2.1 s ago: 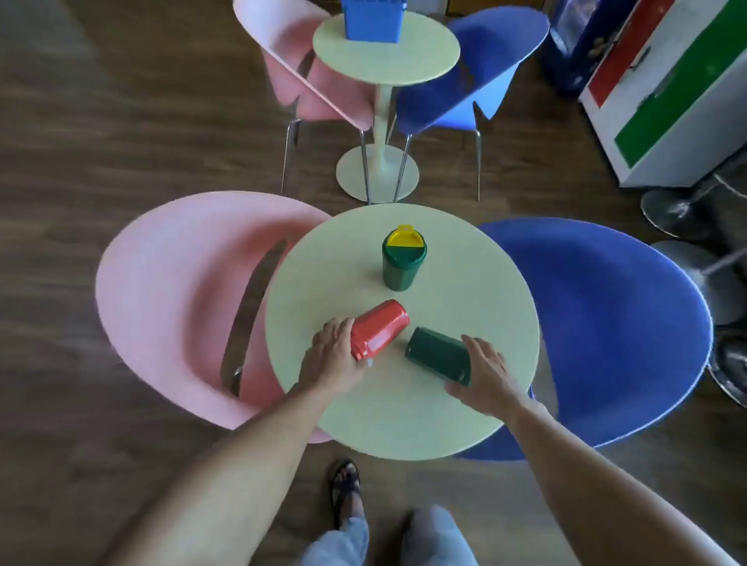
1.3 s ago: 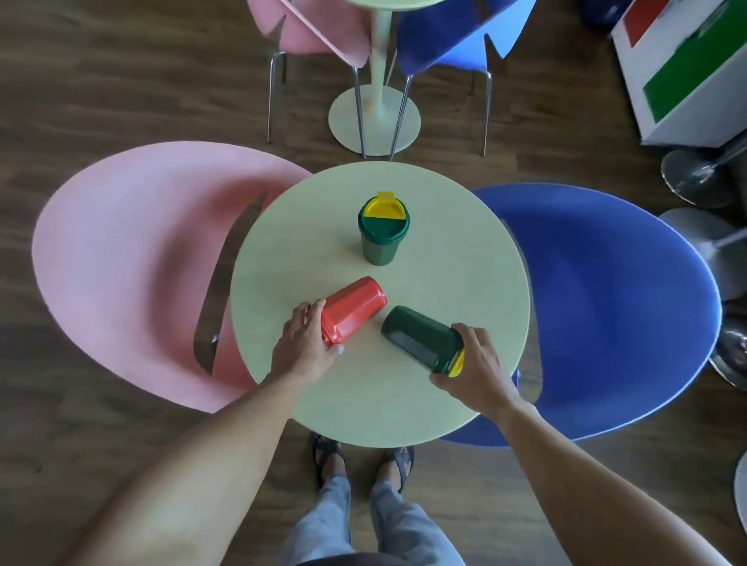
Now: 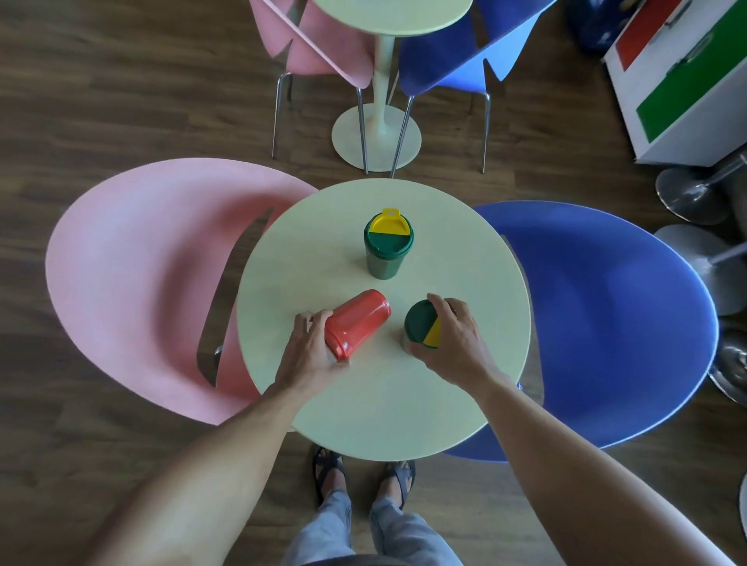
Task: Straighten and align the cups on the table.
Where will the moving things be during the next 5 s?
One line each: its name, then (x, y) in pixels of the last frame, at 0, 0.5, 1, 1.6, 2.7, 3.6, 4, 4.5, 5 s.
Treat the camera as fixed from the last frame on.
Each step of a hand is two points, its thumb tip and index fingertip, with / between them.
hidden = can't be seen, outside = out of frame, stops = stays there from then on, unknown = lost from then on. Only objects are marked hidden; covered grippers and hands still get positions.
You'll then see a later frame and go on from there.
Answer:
red cup with white lid flap: (356, 322) (353, 321) (363, 321) (365, 324) (364, 320) (366, 323) (366, 304) stops
green cup with yellow lid flap: (423, 326) (425, 326) (418, 325) (413, 325) (416, 325) (412, 327) (413, 309) stops
left hand: (350, 365)/(330, 314) (371, 345)/(346, 295) (379, 349)/(354, 292) (385, 354)/(353, 296) (378, 349)/(355, 294) (377, 352)/(355, 297) (378, 330)/(354, 276) (380, 329)/(356, 274) (382, 331)/(357, 270)
right hand: (406, 342)/(430, 294) (411, 348)/(434, 293) (402, 344)/(430, 297) (389, 345)/(425, 300) (372, 259)/(394, 214) (396, 358)/(425, 297) (400, 334)/(423, 284) (403, 332)/(424, 280) (398, 328)/(426, 277)

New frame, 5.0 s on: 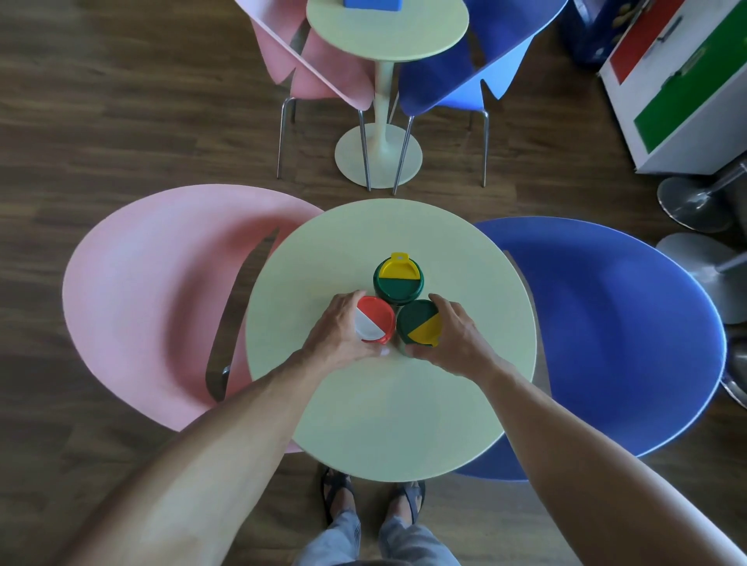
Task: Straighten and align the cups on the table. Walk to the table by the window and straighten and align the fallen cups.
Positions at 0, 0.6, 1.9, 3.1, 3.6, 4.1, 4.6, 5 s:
red cup with white lid flap: (373, 321) (369, 340) hidden hidden hidden hidden hidden hidden
left hand: (388, 351)/(363, 291) (409, 324)/(414, 282) outside outside unknown
right hand: (404, 348)/(430, 296) (466, 339)/(490, 302) outside unknown

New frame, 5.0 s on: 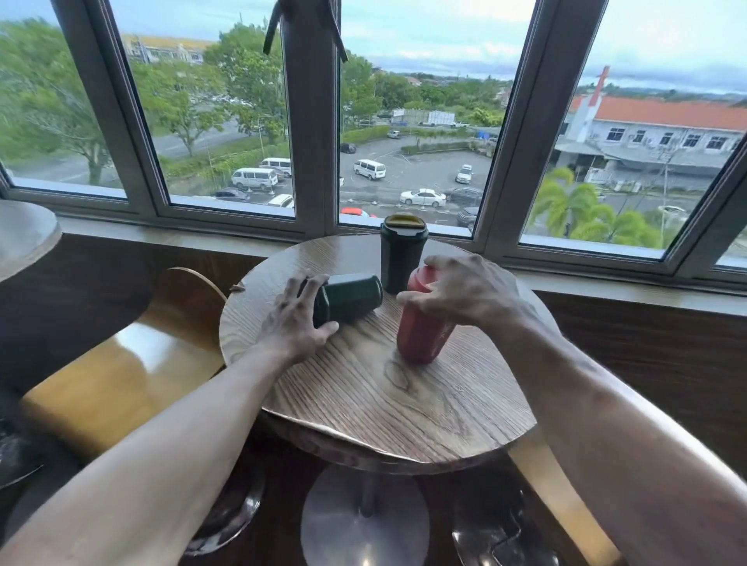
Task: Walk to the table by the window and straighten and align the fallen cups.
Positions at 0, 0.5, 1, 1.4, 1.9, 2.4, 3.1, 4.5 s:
dark green cup with yellow lid flap: (345, 299) (340, 299) (347, 287) (342, 303) (360, 306) stops
left hand: (337, 324)/(325, 275) (330, 329)/(309, 270) (358, 278)/(340, 239) (364, 287)/(349, 254) (384, 292)/(368, 260) (384, 293)/(369, 260) (376, 286)/(368, 240) (378, 290)/(369, 241)
right hand: (398, 293)/(426, 276) (392, 294)/(406, 259) (394, 291)/(408, 261) (401, 299)/(411, 262) (396, 298)/(409, 264) (393, 294)/(411, 266) (394, 232)/(413, 210) (400, 229)/(418, 220)

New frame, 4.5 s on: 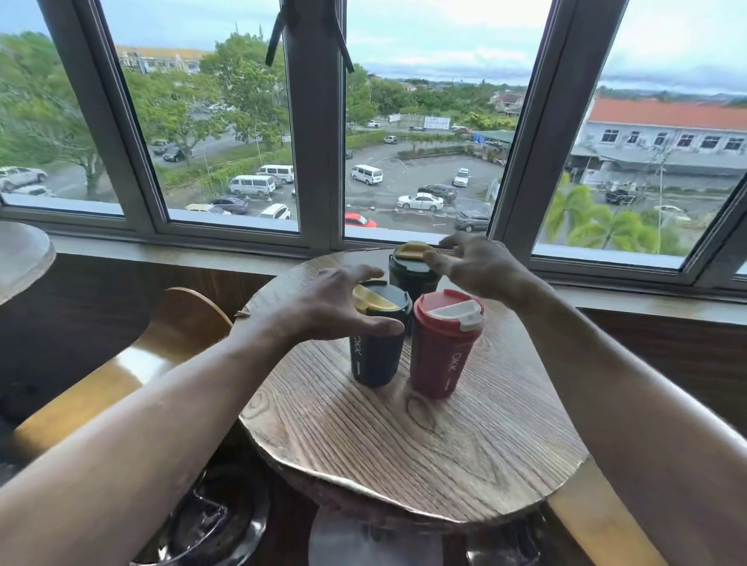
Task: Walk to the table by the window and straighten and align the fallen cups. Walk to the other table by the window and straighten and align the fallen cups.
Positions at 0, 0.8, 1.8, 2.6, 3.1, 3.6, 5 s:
dark green cup with yellow lid flap: (378, 334) (385, 325) (384, 318) (384, 328) (384, 328) hidden hidden
red cup with white lid flap: (444, 343) (444, 333) (444, 325) (456, 363) (456, 363) hidden hidden
left hand: (402, 326)/(388, 267) (402, 320)/(389, 274) (403, 315)/(392, 263) (347, 326)/(327, 270) (152, 513)/(115, 439) outside outside
right hand: (422, 254)/(439, 241) (433, 315)/(444, 275) (428, 309)/(443, 260) (409, 313)/(402, 271) (203, 476)/(192, 399) outside outside

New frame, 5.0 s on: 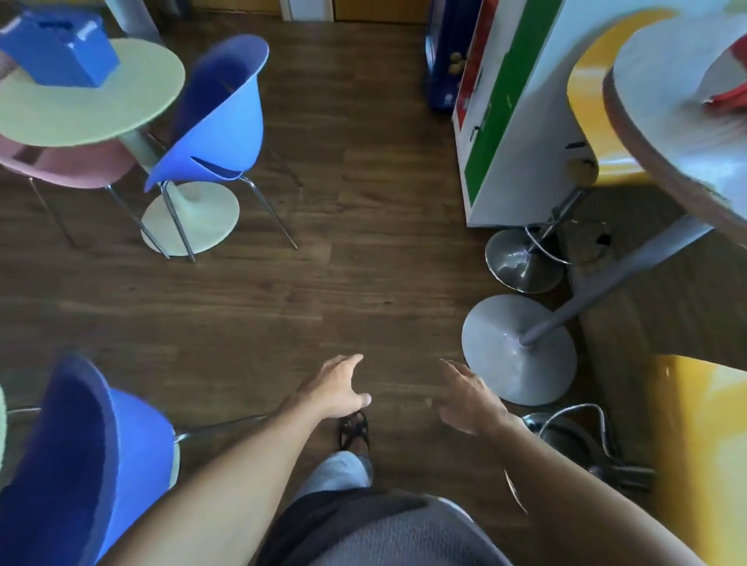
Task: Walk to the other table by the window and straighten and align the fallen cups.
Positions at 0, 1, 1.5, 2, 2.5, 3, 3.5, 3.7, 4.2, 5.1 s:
left hand: (371, 395)/(359, 350) (619, 32)/outside outside (732, 98)/outside (732, 96)/outside (726, 97)/outside outside outside outside outside
right hand: (427, 400)/(440, 358) outside outside outside outside outside outside outside outside outside

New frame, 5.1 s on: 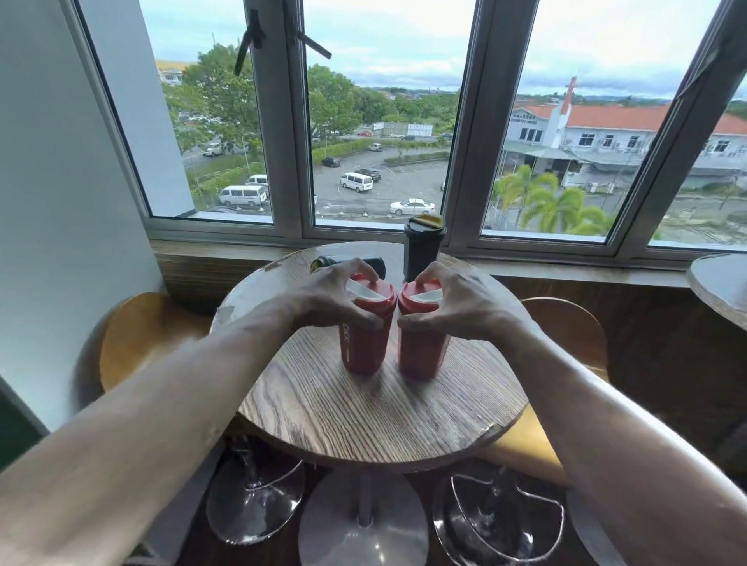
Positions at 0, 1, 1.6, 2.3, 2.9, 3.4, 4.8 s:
dark green cup with yellow lid flap: (350, 266) (350, 266) (350, 266) (351, 264) (375, 247) stops
left hand: (384, 326)/(378, 285) (390, 301)/(381, 275) (364, 257)/(348, 227) (348, 273)/(340, 253) (391, 249)/(396, 219) (380, 246)/(368, 216) (387, 246)/(374, 222)
right hand: (402, 320)/(416, 283) (396, 313)/(412, 285) (415, 234)/(428, 204) (409, 233)/(415, 216) (409, 235)/(413, 218) (409, 239)/(416, 218) (402, 248)/(414, 224)

